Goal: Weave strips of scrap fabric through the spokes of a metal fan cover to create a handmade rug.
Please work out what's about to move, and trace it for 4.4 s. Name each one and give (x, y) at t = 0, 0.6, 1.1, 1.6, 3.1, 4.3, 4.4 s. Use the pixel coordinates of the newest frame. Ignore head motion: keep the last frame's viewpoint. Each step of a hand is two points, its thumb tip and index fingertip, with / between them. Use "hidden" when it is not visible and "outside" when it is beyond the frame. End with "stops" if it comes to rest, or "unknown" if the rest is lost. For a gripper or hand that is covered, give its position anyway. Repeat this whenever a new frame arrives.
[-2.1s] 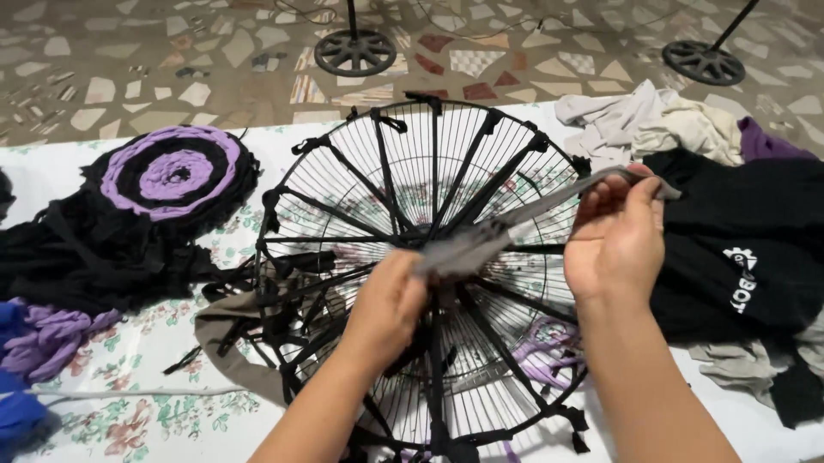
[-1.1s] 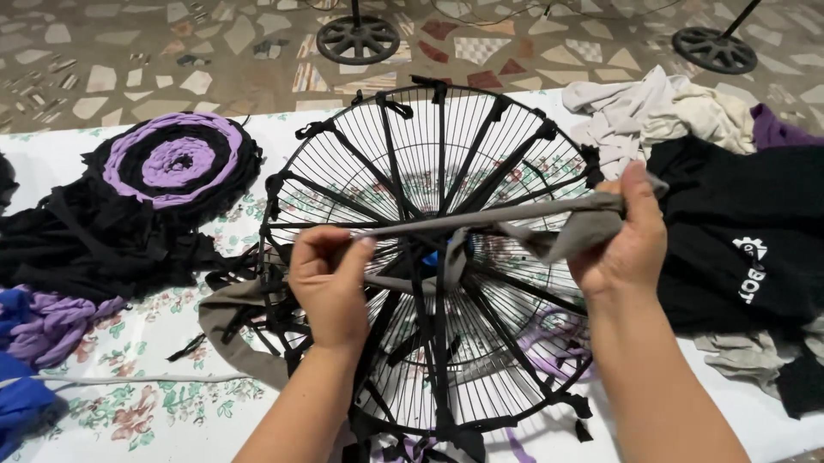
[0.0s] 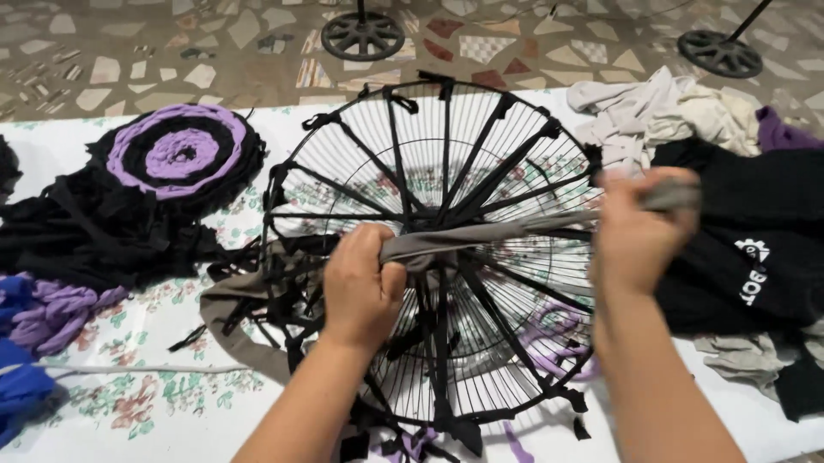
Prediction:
long gray fabric strip: (502, 231) (437, 243) (476, 246) (482, 226) (445, 256) (440, 245) (438, 249)
left hand: (395, 258)/(390, 246) (388, 258)/(370, 204) (445, 268)/(452, 235) (428, 256)/(426, 230) (442, 265)/(434, 264) (447, 261)/(427, 255) (431, 250)/(422, 254)
right hand: (607, 171)/(631, 185) (483, 265)/(471, 239) (497, 244)/(510, 219) (535, 199)/(541, 191) (463, 271)/(460, 259) (462, 266)/(468, 253) (461, 266)/(467, 261)

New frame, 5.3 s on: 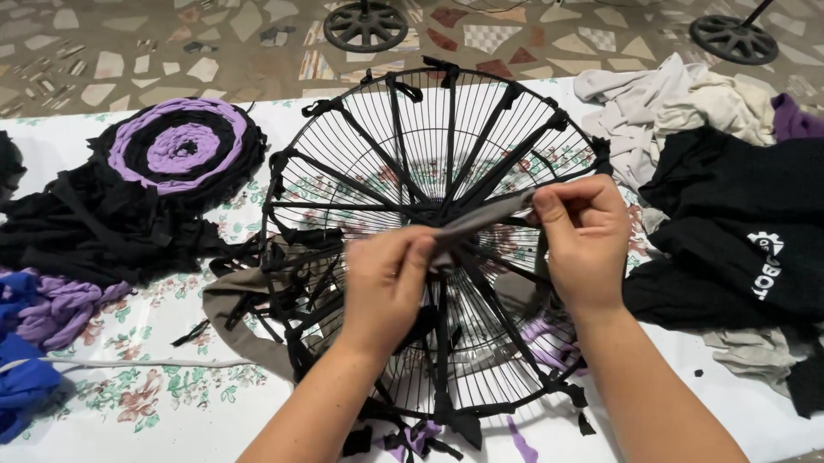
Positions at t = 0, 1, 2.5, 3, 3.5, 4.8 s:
long gray fabric strip: (479, 221) (481, 254) (450, 291) (452, 249) (450, 259) (536, 227)
left hand: (439, 249)/(438, 239) (452, 274)/(448, 265) (413, 258)/(411, 259) (421, 255)/(411, 265) (424, 261)/(416, 262) (446, 268)/(444, 256)
right hand: (534, 198)/(548, 198) (528, 226)/(517, 234) (471, 315)/(494, 313) (509, 230)/(495, 191) (469, 267)/(476, 267) (653, 178)/(646, 189)

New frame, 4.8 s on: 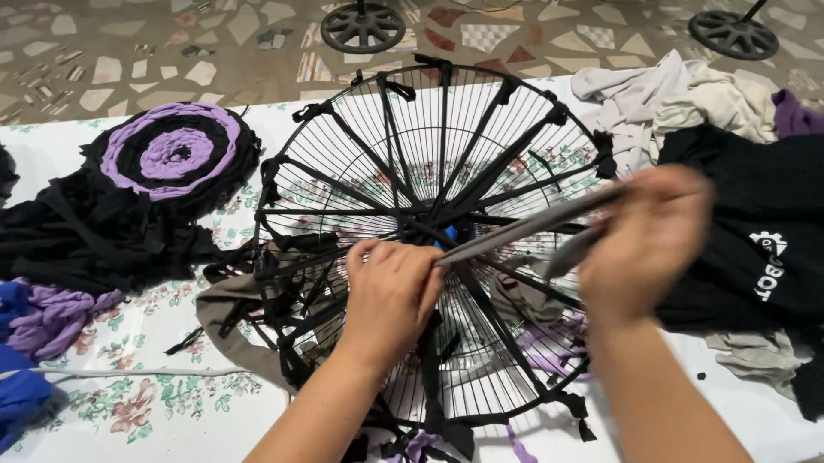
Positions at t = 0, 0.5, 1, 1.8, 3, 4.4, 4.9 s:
long gray fabric strip: (530, 228) (553, 234) (496, 246) (536, 213) (481, 243) (532, 236) (490, 244)
left hand: (441, 270)/(438, 258) (448, 284)/(445, 262) (410, 261)/(409, 239) (429, 271)/(419, 259) (436, 234)/(445, 211) (432, 242)/(433, 242) (415, 236)/(419, 238)
right hand: (648, 177)/(642, 188) (450, 286)/(447, 254) (542, 214)/(538, 200) (447, 238)/(453, 225) (496, 243)/(523, 224) (454, 238)/(450, 223) (477, 217)/(471, 216)

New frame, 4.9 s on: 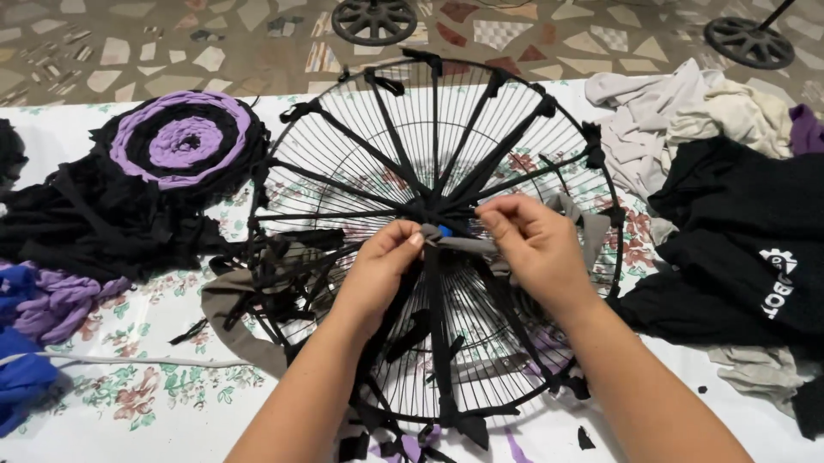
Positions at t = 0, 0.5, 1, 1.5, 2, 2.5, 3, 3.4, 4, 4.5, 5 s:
long gray fabric strip: (496, 250) (543, 242) (541, 239) (541, 241) (502, 262) (518, 254) (494, 263) (496, 264) (503, 259) (506, 248) (505, 248)
left hand: (419, 239)/(424, 240) (435, 239)/(427, 234) (423, 234)/(414, 241) (432, 236)/(437, 243) (459, 255)/(441, 226) (453, 259)/(445, 243) (454, 258)/(450, 236) (452, 247)/(450, 232) (437, 239)/(438, 239) (448, 246)/(454, 244) (460, 261)/(439, 239)
right hand: (483, 223)/(477, 221) (462, 253)/(467, 244) (464, 258)/(468, 251) (464, 248)/(468, 226) (477, 237)/(474, 230) (468, 239)/(483, 235) (497, 225)/(497, 226) (479, 242)/(476, 239) (488, 238)/(491, 242) (464, 250)/(466, 235) (467, 243)/(472, 233)

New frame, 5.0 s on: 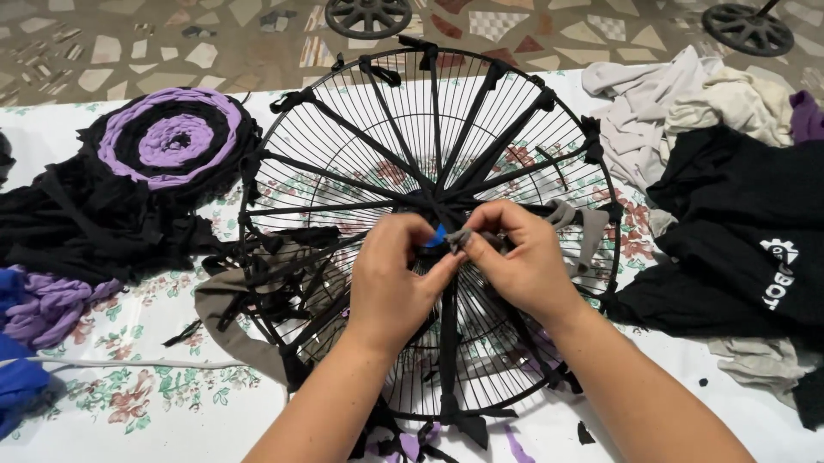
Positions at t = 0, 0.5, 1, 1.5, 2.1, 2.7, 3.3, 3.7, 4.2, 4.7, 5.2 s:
round wire fan cover with black fabric spokes: (430, 233) (431, 232) (428, 234) (429, 236) (426, 236) (433, 239) (434, 237) (423, 245) (421, 256) (427, 254) (420, 224)
long gray fabric strip: (502, 244) (535, 237) (541, 235) (537, 236) (534, 235) (526, 245) (519, 248) (499, 248) (493, 276) (485, 284) (485, 284)
left hand: (457, 258)/(436, 236) (440, 249)/(444, 248) (447, 249)/(446, 231) (445, 240)/(428, 243) (419, 240)/(418, 243) (454, 262)/(447, 260) (449, 267)/(436, 264) (446, 287)/(419, 262) (456, 365)/(446, 334) (388, 256)/(363, 218) (298, 221)/(250, 174)
right hand: (464, 239)/(468, 229) (463, 239)/(467, 233) (463, 244)/(460, 234) (465, 241)/(453, 228) (457, 247)/(452, 241) (477, 232)/(471, 245) (539, 171)/(519, 192) (483, 227)/(478, 213) (501, 252)/(492, 231) (483, 254)/(482, 204) (572, 193)/(574, 151)

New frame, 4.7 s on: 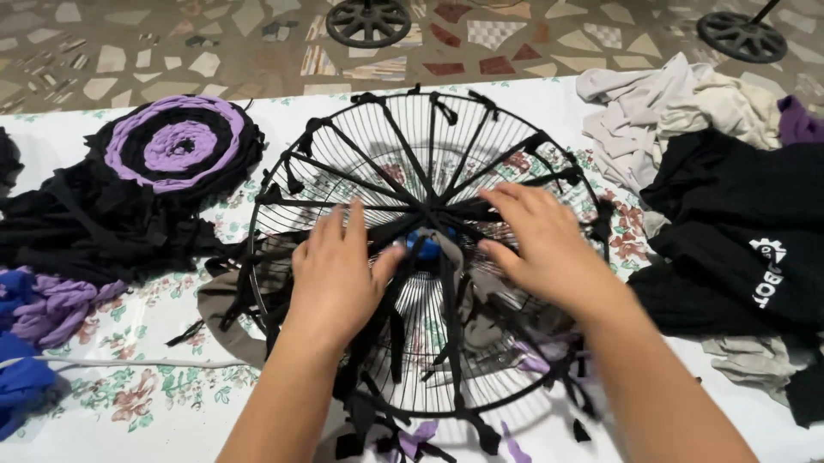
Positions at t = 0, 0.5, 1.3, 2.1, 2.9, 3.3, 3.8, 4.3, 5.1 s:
round wire fan cover with black fabric spokes: (429, 250) (421, 220) (428, 139) (431, 232) (431, 228) (431, 226) (437, 225) stops
long gray fabric strip: (482, 293) (482, 293) (482, 293) (502, 265) (492, 276) (466, 285) (429, 309) (433, 316) (431, 299)
left hand: (389, 252)/(364, 214) (300, 217)/(253, 170) (265, 193)/(230, 161) (443, 276)/(420, 286) (407, 269)/(395, 259) (465, 319)/(442, 291) (422, 353)/(415, 317) (407, 330)/(412, 324) (448, 361)/(449, 335)
right hand: (484, 250)/(483, 200) (574, 189)/(575, 147) (619, 172)/(628, 136) (453, 236)/(433, 225) (522, 234)/(495, 221) (504, 297)/(496, 282) (479, 349)/(444, 317) (501, 320)/(479, 292) (472, 348)/(455, 295)

